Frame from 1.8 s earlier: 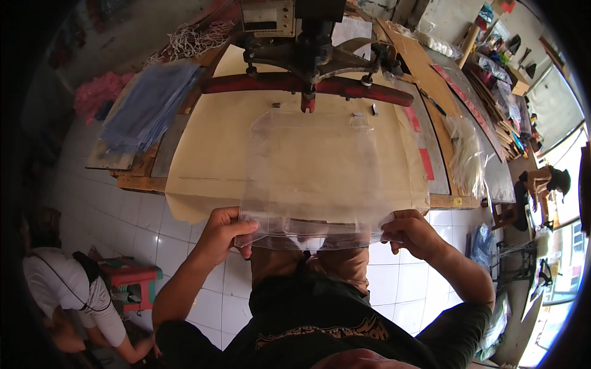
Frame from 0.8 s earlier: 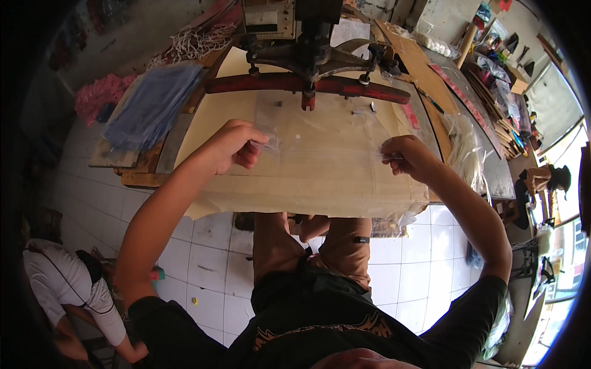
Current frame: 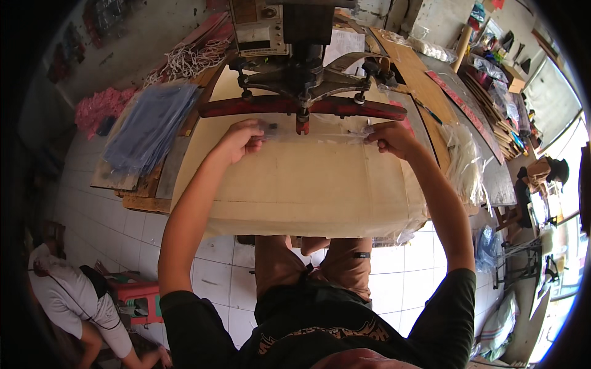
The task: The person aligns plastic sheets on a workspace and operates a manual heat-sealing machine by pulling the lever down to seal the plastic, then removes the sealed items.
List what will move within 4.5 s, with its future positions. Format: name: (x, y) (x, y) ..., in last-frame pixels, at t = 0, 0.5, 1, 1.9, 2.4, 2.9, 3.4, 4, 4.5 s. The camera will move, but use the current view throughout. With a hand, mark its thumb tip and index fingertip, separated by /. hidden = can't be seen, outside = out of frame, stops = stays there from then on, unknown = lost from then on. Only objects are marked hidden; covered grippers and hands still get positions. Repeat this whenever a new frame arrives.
clear plastic bag: (316, 118) (312, 99) (314, 98) (314, 96) (315, 101) (316, 104) stops
left hand: (259, 132)/(263, 125) (262, 124)/(259, 117) (263, 115)/(262, 115) (273, 138)/(262, 119) (273, 139)/(264, 118) (269, 140)/(266, 120) stops
right hand: (369, 137)/(363, 131) (365, 127)/(362, 122) (363, 119)/(362, 116) (372, 135)/(369, 116) (359, 143)/(361, 125) stops

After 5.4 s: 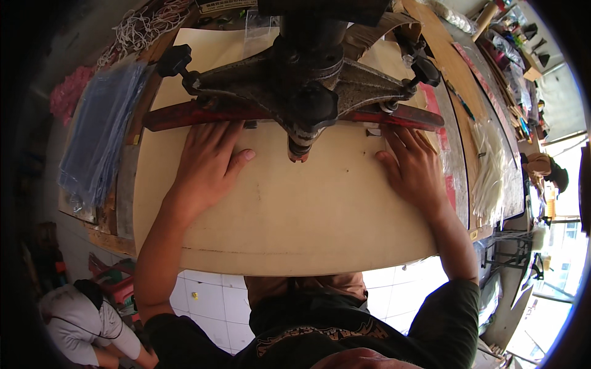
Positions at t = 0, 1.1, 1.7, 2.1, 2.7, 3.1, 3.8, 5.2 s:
left hand: (248, 153)/(237, 117) (248, 149)/(239, 110) (248, 149)/(238, 113) (248, 150)/(237, 115) (252, 150)/(240, 114) (251, 149)/(240, 114) (250, 150)/(240, 113) (257, 248)/(258, 210)
right hand: (381, 152)/(388, 124) (382, 151)/(386, 122) (383, 153)/(388, 127) (383, 154)/(387, 124) (383, 154)/(387, 123) (383, 153)/(388, 124) (394, 159)/(392, 136) (496, 128)/(491, 127)

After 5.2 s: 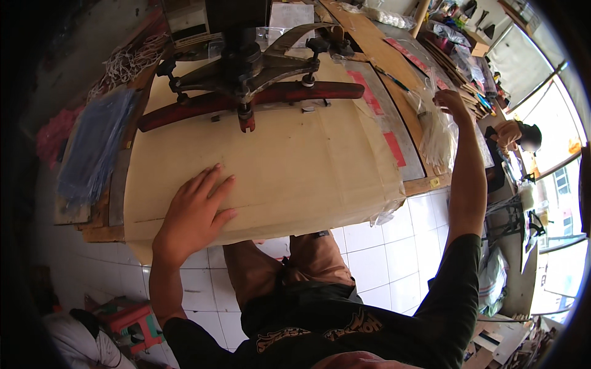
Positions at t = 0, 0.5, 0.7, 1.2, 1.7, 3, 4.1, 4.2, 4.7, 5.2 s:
thin clear plastic strip: (434, 106) (428, 95) (329, 139) (264, 161) (278, 155) (272, 144) (272, 150) (275, 157) (280, 146) (285, 152)
left hand: (230, 213)/(229, 179) (256, 202)/(256, 168) (304, 175)/(302, 141) (193, 158)/(195, 136) (189, 165)/(193, 143) (192, 174)/(196, 152) (187, 170)/(194, 171) (185, 175)/(192, 177) (202, 172)/(206, 177) (210, 172)/(210, 174)
right hand: (439, 94)/(436, 96) (431, 74)/(426, 69) (362, 136)/(350, 133) (345, 195)/(320, 165) (368, 139)/(338, 135) (359, 134)/(342, 111) (377, 137)/(354, 129) (380, 135)/(355, 127) (378, 123)/(360, 113) (368, 129)/(353, 120)

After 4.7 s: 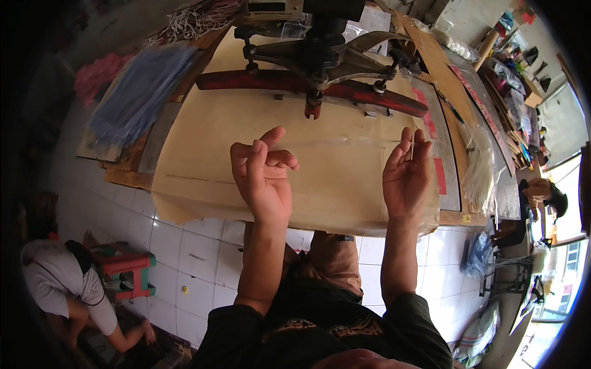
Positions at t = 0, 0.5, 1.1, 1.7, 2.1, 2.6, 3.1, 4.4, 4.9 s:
thin clear plastic strip: (337, 141) (339, 148) (338, 149) (337, 169) (341, 169) (338, 166) (336, 164) (337, 164) (324, 134)
left hand: (252, 145)/(255, 151) (262, 147)/(260, 149) (249, 148)/(235, 124) (248, 144)/(259, 131) (255, 137)/(264, 132) (264, 137)/(268, 138) (259, 137)/(269, 135) (266, 119)/(270, 110) (291, 105)/(293, 101)
right hand: (430, 144)/(416, 130) (419, 148)/(406, 135) (427, 157)/(420, 142) (425, 156)/(417, 145) (422, 160)/(408, 148) (414, 155)/(409, 148) (405, 151)/(398, 138) (407, 138)/(398, 131) (361, 116)/(358, 113)

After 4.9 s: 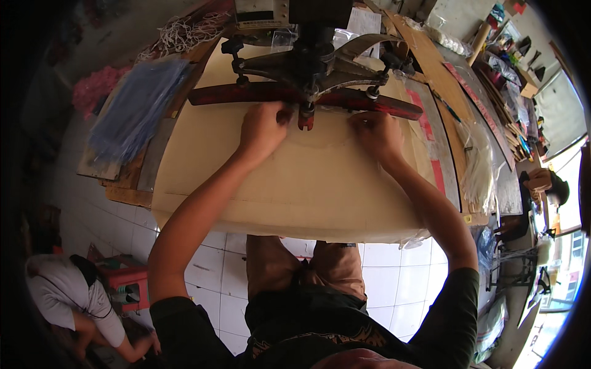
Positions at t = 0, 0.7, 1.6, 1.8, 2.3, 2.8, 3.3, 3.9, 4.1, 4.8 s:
left hand: (286, 116)/(288, 112) (293, 123)/(289, 121) (282, 149)/(291, 127) (283, 149)/(292, 126) (283, 147)/(291, 121) stops
right hand: (357, 124)/(354, 121) (353, 127)/(353, 123) (360, 130)/(360, 127) (360, 130)/(360, 127) (359, 129)/(359, 122) (359, 129)/(358, 121) (358, 130)/(358, 120) (348, 137)/(357, 119) stops

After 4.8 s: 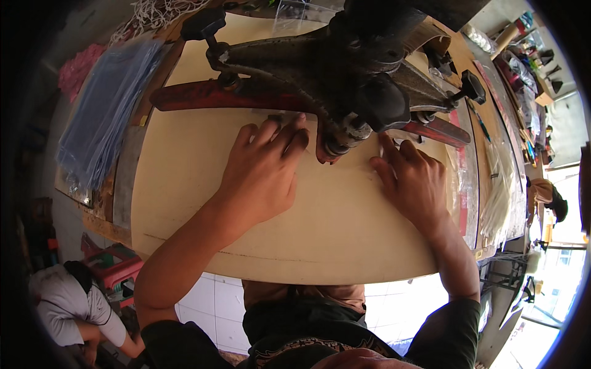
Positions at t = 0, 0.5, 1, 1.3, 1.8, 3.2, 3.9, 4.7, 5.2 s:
thin clear plastic strip: (344, 164) (344, 164) (352, 165) (359, 167) (363, 166) (364, 165) (365, 165) (357, 169) (342, 165)
left hand: (281, 168)/(299, 135) (282, 167)/(300, 134) (287, 163)/(300, 137) (290, 162)/(303, 137) (298, 163)/(305, 140) (298, 164)/(305, 142) (295, 164)/(304, 144) (293, 161)/(303, 135) (279, 161)/(298, 130)
right hand: (377, 160)/(385, 134) (376, 162)/(386, 134) (379, 162)/(386, 134) (384, 159)/(389, 137) (390, 158)/(394, 152) (391, 154)/(396, 155) (391, 158)/(394, 151) (385, 159)/(389, 138) (379, 164)/(385, 140)

